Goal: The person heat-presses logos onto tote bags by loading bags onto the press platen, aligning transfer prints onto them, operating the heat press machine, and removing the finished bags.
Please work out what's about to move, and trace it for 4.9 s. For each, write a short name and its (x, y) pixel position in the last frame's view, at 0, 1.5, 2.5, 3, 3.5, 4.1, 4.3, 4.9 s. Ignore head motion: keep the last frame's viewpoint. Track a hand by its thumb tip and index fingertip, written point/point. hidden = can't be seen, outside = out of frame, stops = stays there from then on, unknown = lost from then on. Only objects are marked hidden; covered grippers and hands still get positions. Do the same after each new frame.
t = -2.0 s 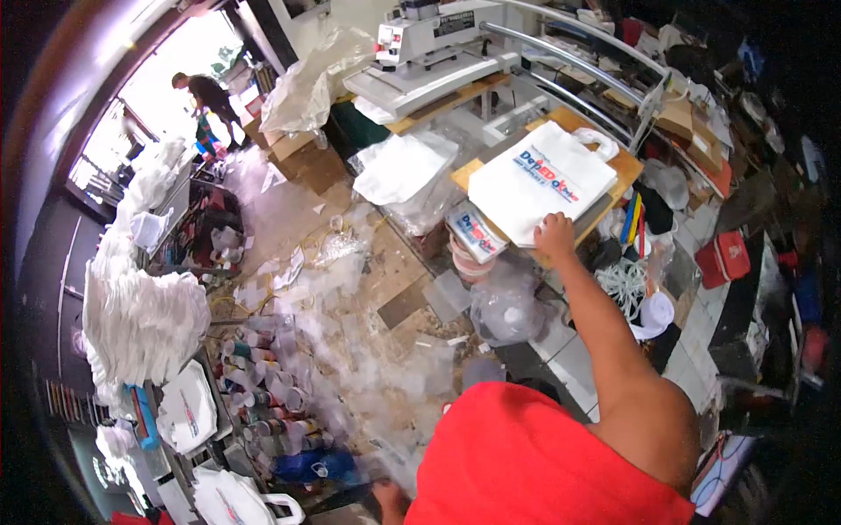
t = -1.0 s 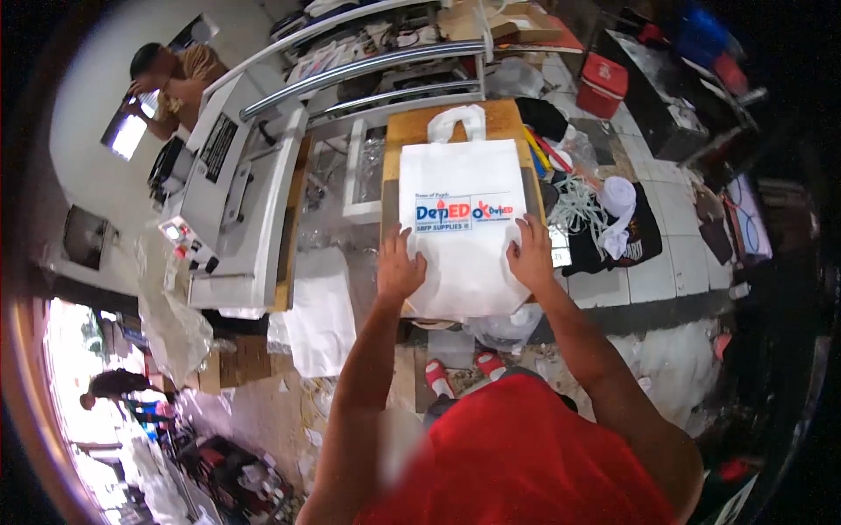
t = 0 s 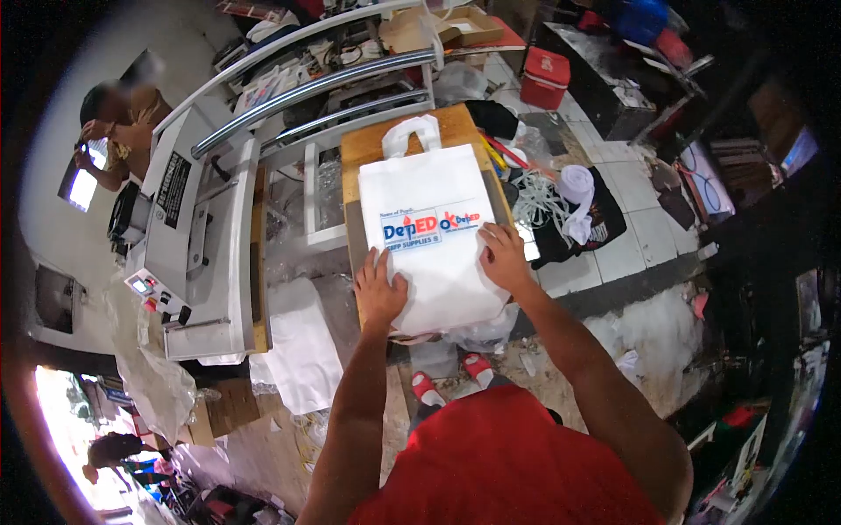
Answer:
white tote bag with logo: (431, 236) (428, 240) (474, 197) hidden hidden hidden hidden hidden
white tote bag with logo: hidden hidden (218, 295) (218, 295) (218, 295) (215, 303) (235, 328) (231, 407)
heat press head with control box: (197, 243) (194, 259) (352, 215) (405, 209) (393, 210) (397, 199) (388, 194) (392, 226)
left hand: (397, 275)/(385, 248) (193, 316)/(189, 307) (376, 276)/(371, 263) (314, 388)/(312, 381) (208, 364)/(214, 371) (206, 350)/(206, 342) (243, 383)/(246, 374) (226, 458)/(218, 449)
right hand: (487, 247)/(483, 229) (486, 245)/(493, 218) (472, 251)/(470, 228) (399, 267)/(414, 258) (399, 263)/(411, 261) (409, 257)/(420, 254) (404, 257)/(416, 256) (400, 253)/(417, 247)

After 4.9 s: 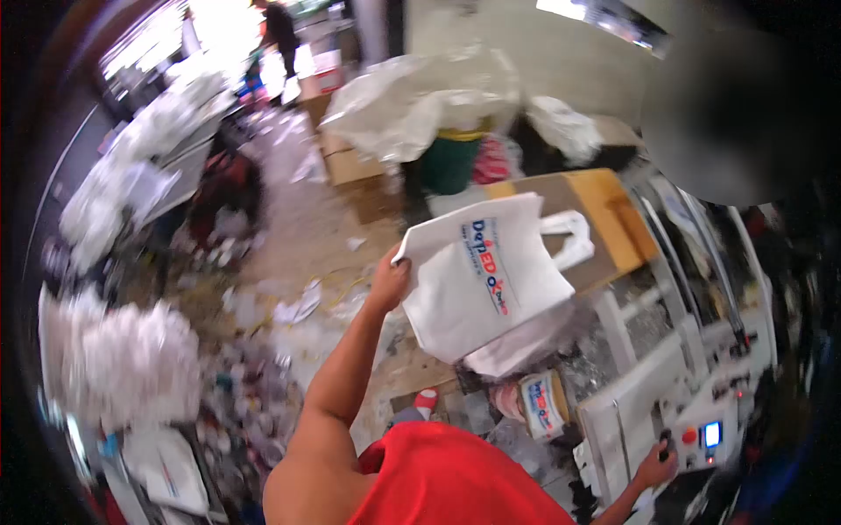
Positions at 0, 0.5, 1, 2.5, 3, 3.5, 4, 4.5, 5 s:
white tote bag with logo: (484, 273) (339, 444) outside (180, 467) (171, 464) stops
left hand: (405, 259)/(412, 245) (316, 441)/(310, 422) outside/(343, 522) (174, 499)/(176, 500) (173, 502)/(166, 506) (198, 510)/(179, 502) outside outside outside
right hand: (666, 438)/(668, 446) (657, 442)/(663, 447) outside/(395, 517) (249, 461)/(247, 445) (368, 475)/(377, 460) (349, 481)/(357, 468) (330, 466)/(334, 453) (286, 452)/(291, 442) (328, 463)/(336, 450)

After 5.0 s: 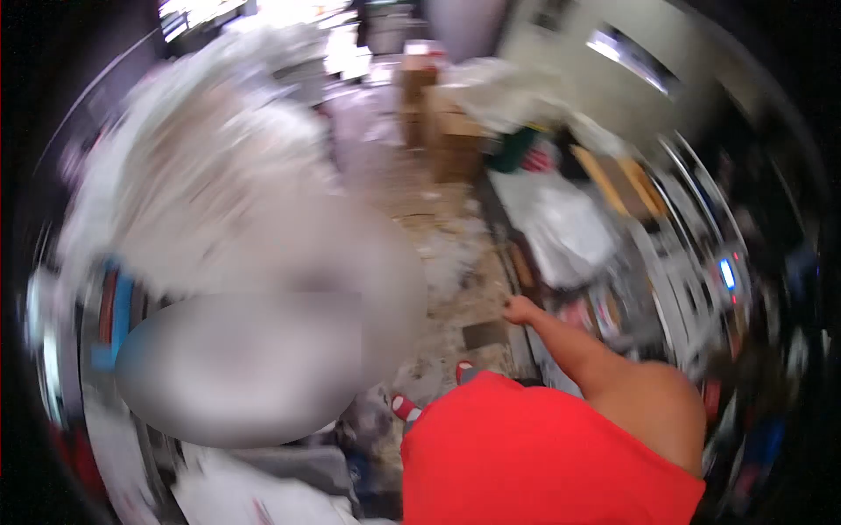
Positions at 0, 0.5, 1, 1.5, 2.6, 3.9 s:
white tote bag: (576, 226) (576, 226) (576, 226) (581, 240) (635, 155) (620, 187)

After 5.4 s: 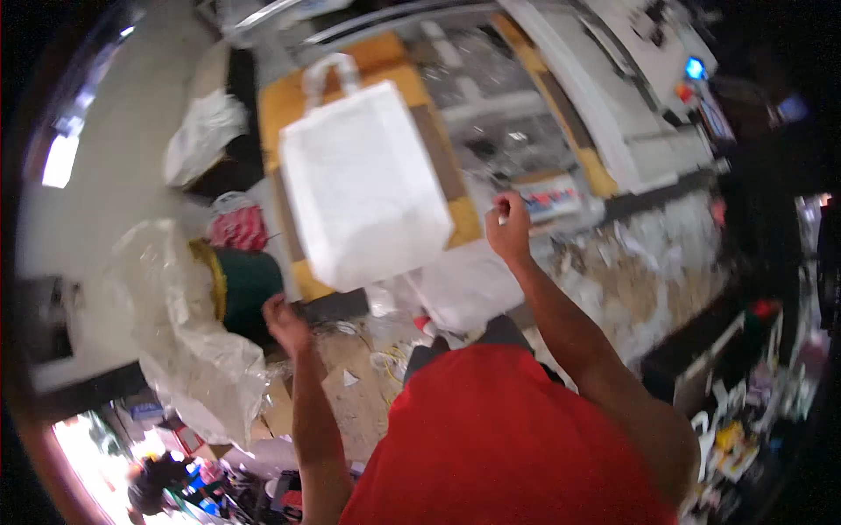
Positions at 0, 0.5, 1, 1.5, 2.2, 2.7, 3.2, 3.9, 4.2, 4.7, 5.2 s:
logo transfer sheet: (549, 201) (546, 199) (547, 195) (551, 252) (353, 183) (354, 178) stops
left hand: (291, 302)/(284, 295) (439, 433)/(436, 431) (441, 416)/(435, 412) (487, 323)/(472, 289) (304, 200)/(283, 188) (312, 219)/(301, 205) stops
right hand: (493, 208)/(498, 199) (538, 200)/(536, 186) (543, 181)/(541, 178) (556, 241)/(551, 235) (390, 191)/(388, 167) stops

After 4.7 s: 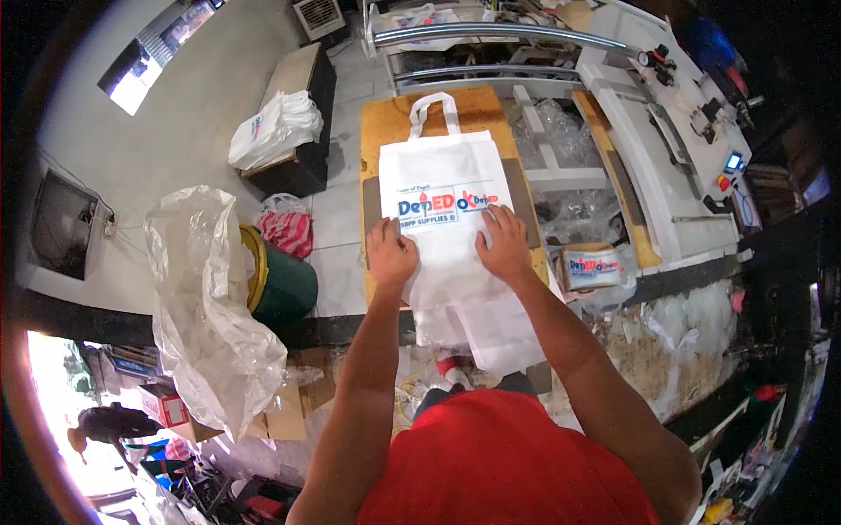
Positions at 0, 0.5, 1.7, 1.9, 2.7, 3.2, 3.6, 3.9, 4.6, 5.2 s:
white tote bag with logo: hidden hidden hidden hidden hidden (671, 200) (671, 200) (671, 200) (649, 186) (675, 274)
heat press head with control box: (673, 151) (673, 151) (673, 151) (682, 147) (646, 159) (526, 174) (473, 171) (454, 185) stops
logo transfer sheet: hidden hidden hidden hidden hidden (671, 191) (671, 191) (671, 191) (648, 176) (676, 272)
left hand: (401, 236)/(396, 217) (402, 235)/(396, 217) (373, 397)/(363, 383) (396, 401)/(389, 391) (410, 437)/(407, 437) (409, 419)/(407, 416) (412, 447)/(408, 442) (444, 468)/(441, 467) (489, 496)/(487, 495) (631, 420)/(613, 407)
right hand: (482, 232)/(487, 209) (482, 232)/(488, 210) (705, 228)/(717, 224) (712, 212)/(726, 203) (660, 206)/(675, 207) (523, 220)/(543, 220) (467, 243)/(485, 224) (661, 232)/(669, 220) (691, 225)/(691, 226) (694, 320)/(688, 316)

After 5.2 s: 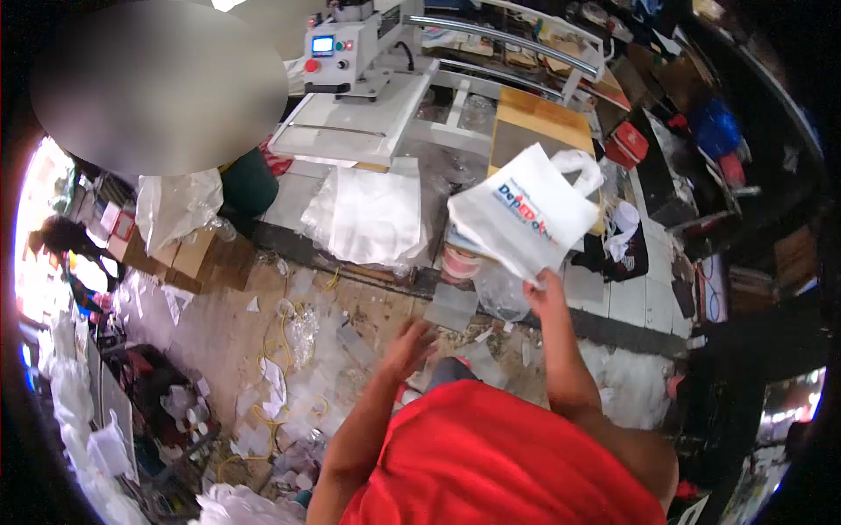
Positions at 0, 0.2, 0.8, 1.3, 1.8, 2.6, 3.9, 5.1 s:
white tote bag with logo: (523, 213) (522, 245) (422, 478) outside outside outside hidden hidden
plain white tote bag: (376, 214) (376, 214) (376, 214) (376, 214) (376, 214) (376, 214) (374, 220) (562, 99)
logo transfer sheet: (524, 210) (524, 241) (465, 491) outside outside outside hidden hidden
left hand: (418, 324)/(414, 317) (488, 281)/(465, 277) (441, 506)/(417, 499) unknown
right hand: (539, 266)/(537, 265) (538, 301)/(531, 300) (561, 370)/(563, 370) (499, 438)/(498, 432) (488, 458)/(488, 451) (502, 362)/(508, 356) (421, 234)/(426, 236) (597, 150)/(593, 144)

